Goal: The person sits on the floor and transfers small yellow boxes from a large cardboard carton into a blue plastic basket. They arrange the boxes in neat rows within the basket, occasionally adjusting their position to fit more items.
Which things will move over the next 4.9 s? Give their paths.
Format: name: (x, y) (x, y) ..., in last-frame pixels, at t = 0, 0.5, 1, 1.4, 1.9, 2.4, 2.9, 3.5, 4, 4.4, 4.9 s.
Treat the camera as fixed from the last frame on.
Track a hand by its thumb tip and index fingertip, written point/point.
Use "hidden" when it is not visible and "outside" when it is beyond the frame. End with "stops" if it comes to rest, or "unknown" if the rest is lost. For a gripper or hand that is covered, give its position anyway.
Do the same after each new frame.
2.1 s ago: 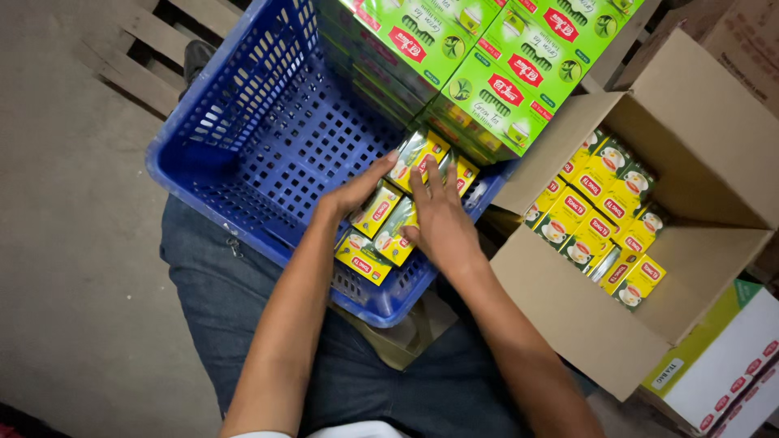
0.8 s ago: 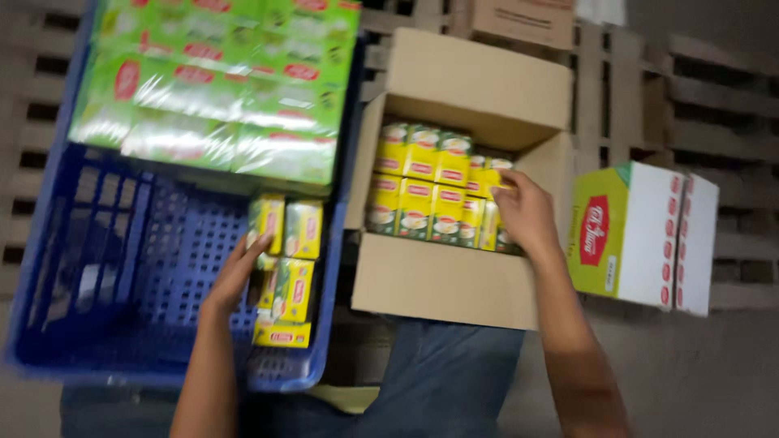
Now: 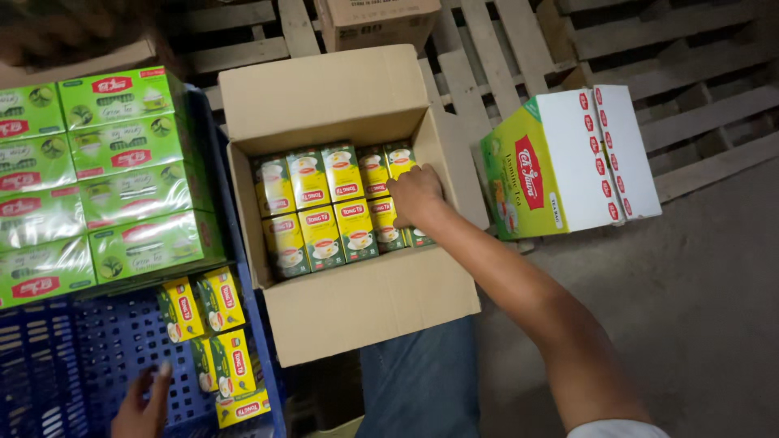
small yellow tea box: (420, 227) (406, 220) (278, 290) (189, 400) (156, 382) (179, 381) (190, 377) (200, 368) (182, 383) (181, 384) (195, 369)
left hand: (165, 366)/(156, 370) (161, 390)/(143, 387) (144, 383)/(127, 357) (194, 410)/(162, 350) (149, 378)/(126, 366) (181, 369)/(173, 350) (185, 367)/(159, 342) (228, 375)/(180, 323) (218, 393)/(176, 337) (214, 399)/(173, 344) (224, 381)/(179, 333)
right hand: (394, 225)/(395, 190) (389, 213)/(385, 182) (296, 262)/(277, 220) (188, 380)/(171, 330) (202, 322)/(185, 297) (205, 316)/(188, 293) (201, 320)/(187, 296) (185, 348)/(168, 328) (251, 392)/(218, 347) (260, 388)/(232, 336) (252, 393)/(210, 341)

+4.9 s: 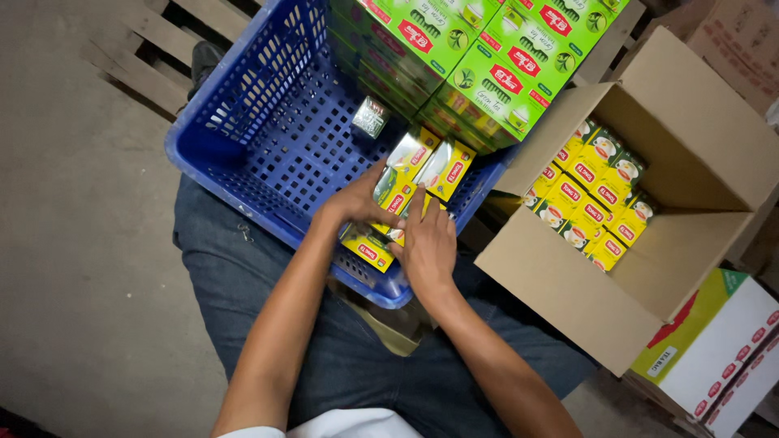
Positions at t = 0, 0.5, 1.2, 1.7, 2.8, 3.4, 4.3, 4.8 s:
small yellow tea box: (370, 119) (370, 119) (370, 119) (365, 116) (383, 140) stops
left hand: (410, 226)/(388, 158) (407, 215)/(380, 157) (372, 135)/(361, 144) (383, 115)/(367, 111) (388, 150)/(376, 130) (391, 155)/(377, 127) (372, 145)/(362, 124) (387, 139)/(386, 141)
right hand: (393, 250)/(422, 190) (390, 248)/(424, 191) (398, 211)/(421, 179) (399, 209)/(417, 185) (412, 206)/(417, 190) stops

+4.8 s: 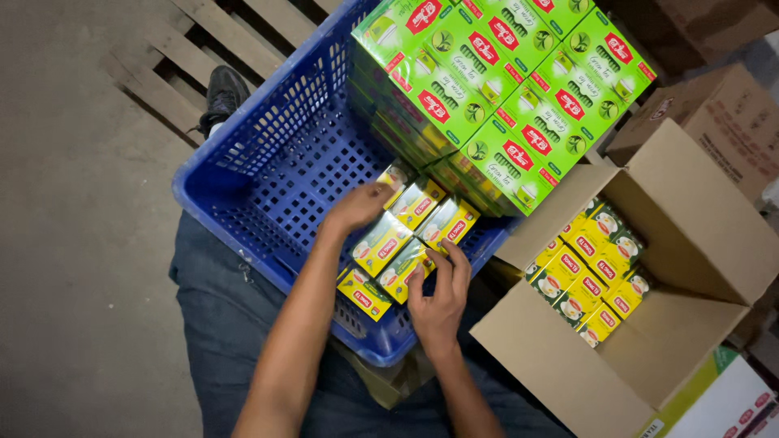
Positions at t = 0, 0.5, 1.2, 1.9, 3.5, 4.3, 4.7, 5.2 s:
left hand: (398, 189)/(396, 188) (422, 222)/(403, 202) (420, 221)/(406, 200) (421, 229)/(404, 201) (341, 255)/(336, 235) unknown
right hand: (422, 266)/(428, 252) (424, 266)/(429, 253) (423, 265)/(429, 254) (427, 267)/(431, 254) (652, 278)/(633, 281) (629, 238)/(630, 263) (667, 247)/(628, 254) (702, 269)/(643, 242)

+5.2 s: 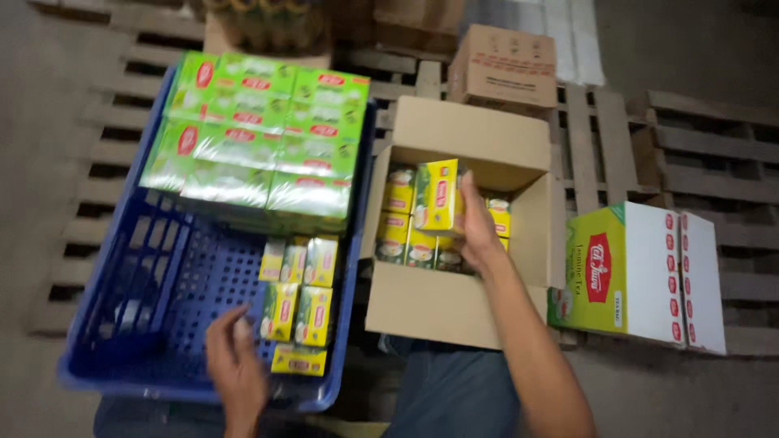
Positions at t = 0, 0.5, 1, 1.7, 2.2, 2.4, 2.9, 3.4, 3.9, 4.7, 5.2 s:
small yellow tea box: (279, 311) (279, 311) (279, 311) (279, 311) (279, 311) (279, 311) (279, 311) (279, 311) (264, 290) (236, 301) (262, 336)
small yellow tea box: (438, 196) (314, 296) (238, 264) (264, 256) (290, 256) (292, 255) (294, 256) (287, 254) (279, 261) stops
left hand: (241, 329)/(245, 312) (317, 317)/(283, 279) (264, 273)/(220, 249) (286, 257)/(257, 242) (309, 255)/(281, 240) (324, 266)/(282, 240) (323, 266)/(285, 246) (311, 267)/(283, 247) (276, 291)/(260, 269) (254, 298)/(243, 294) (262, 324)/(252, 307)
right hand: (468, 178)/(440, 184) (323, 282)/(314, 250) (337, 273)/(332, 248) (341, 280)/(331, 253) (336, 276)/(330, 252) (335, 274)/(330, 251) (323, 293)/(318, 266) (329, 346)/(311, 320) (311, 354)/(300, 309) (295, 337)/(295, 304) (301, 329)/(298, 306)

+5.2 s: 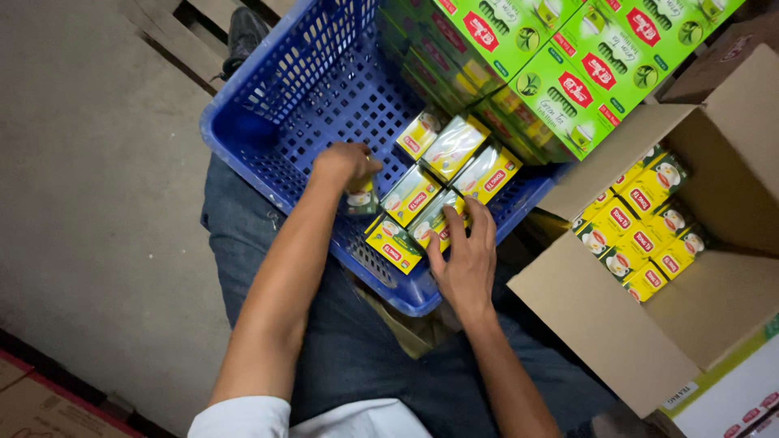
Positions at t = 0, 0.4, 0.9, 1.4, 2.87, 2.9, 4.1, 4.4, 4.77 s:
small yellow tea box: (362, 195) (351, 199) (357, 183) (372, 176) (364, 213) (363, 213) (316, 166) stops
left hand: (370, 185)/(366, 159) (353, 162)/(330, 159) (351, 175)/(355, 159) (354, 176)/(362, 152) (360, 184)/(363, 184) (359, 183)/(362, 183) (406, 183)/(404, 181) (401, 144)/(404, 141) (420, 139)/(409, 119)

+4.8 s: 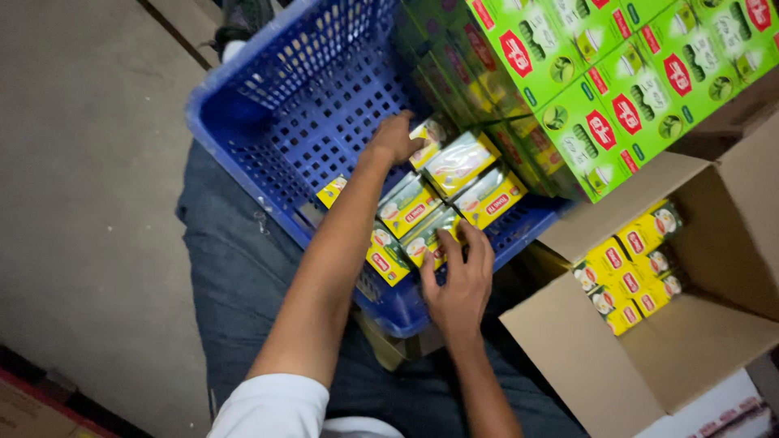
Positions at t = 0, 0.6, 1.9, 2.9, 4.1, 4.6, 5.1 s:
small yellow tea box: (427, 142) (428, 140) (440, 131) (412, 141) (339, 185) (356, 206) (353, 211)
left hand: (423, 140)/(413, 117) (432, 145)/(424, 117) (441, 130)/(431, 117) (407, 166)/(411, 111) (370, 183)/(331, 165) (379, 195)/(337, 188) (379, 204)/(341, 205)
right hand: (429, 252)/(441, 233) (430, 251)/(440, 232) (433, 249)/(442, 231) (434, 250)/(443, 232) (432, 248)/(443, 230) (432, 251)/(442, 234) (421, 249)/(422, 225)

